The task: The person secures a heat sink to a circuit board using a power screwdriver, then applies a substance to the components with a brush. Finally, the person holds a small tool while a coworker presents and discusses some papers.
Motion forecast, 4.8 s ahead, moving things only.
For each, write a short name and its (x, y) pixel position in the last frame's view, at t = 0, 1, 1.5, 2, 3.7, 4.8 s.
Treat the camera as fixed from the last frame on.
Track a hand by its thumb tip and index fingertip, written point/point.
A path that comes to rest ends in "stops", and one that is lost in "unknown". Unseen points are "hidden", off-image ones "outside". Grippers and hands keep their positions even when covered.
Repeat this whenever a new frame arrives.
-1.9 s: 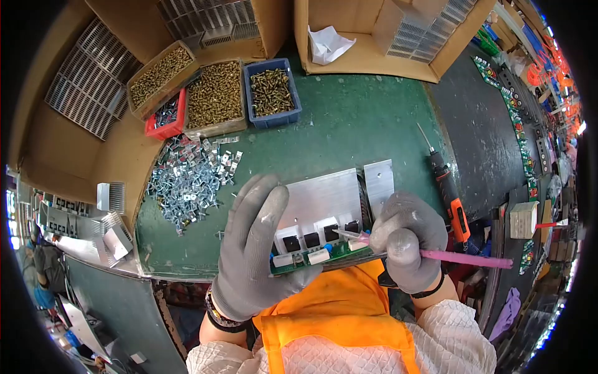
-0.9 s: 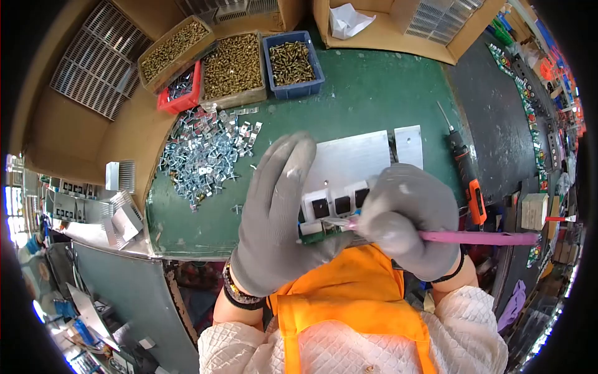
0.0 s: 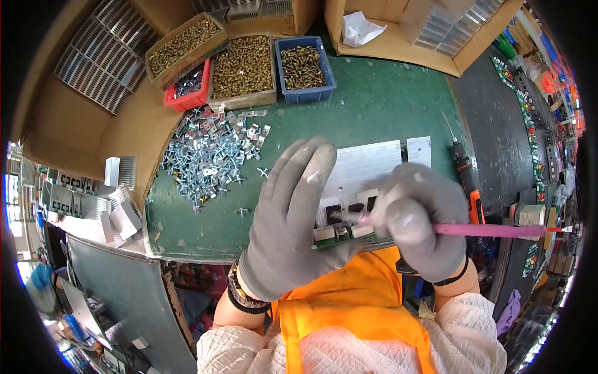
pink-handled small tool: (443, 229) (446, 214) (448, 214) (467, 229) hidden hidden
circuit board with aluminum heat sink: (359, 189) (363, 190) (364, 188) (371, 174) hidden hidden
left hand: (358, 237)/(328, 146) (360, 232)/(337, 152) (361, 231)/(336, 151) (379, 248)/(314, 149) unknown
right hand: (381, 212)/(378, 222) (375, 210)/(378, 205) (379, 207)/(381, 208) (455, 224)/(427, 218) unknown

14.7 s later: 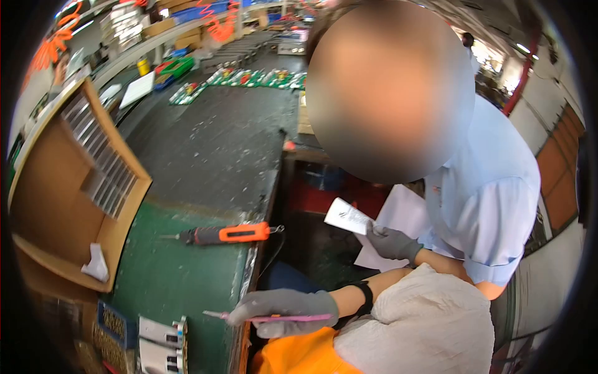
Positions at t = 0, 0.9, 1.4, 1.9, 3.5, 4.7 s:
pink-handled small tool: hidden hidden hidden (288, 284) (280, 309) (290, 323)

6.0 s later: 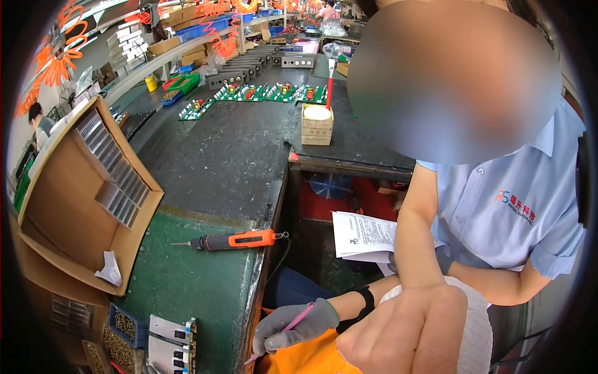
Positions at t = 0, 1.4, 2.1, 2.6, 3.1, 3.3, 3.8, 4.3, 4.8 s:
pink-handled small tool: (284, 330) (285, 336) (284, 334) (282, 334) (277, 337) (275, 338) (278, 336) (286, 326) (290, 317)
right hand: (300, 355)/(281, 364) (271, 353)/(265, 359) stops

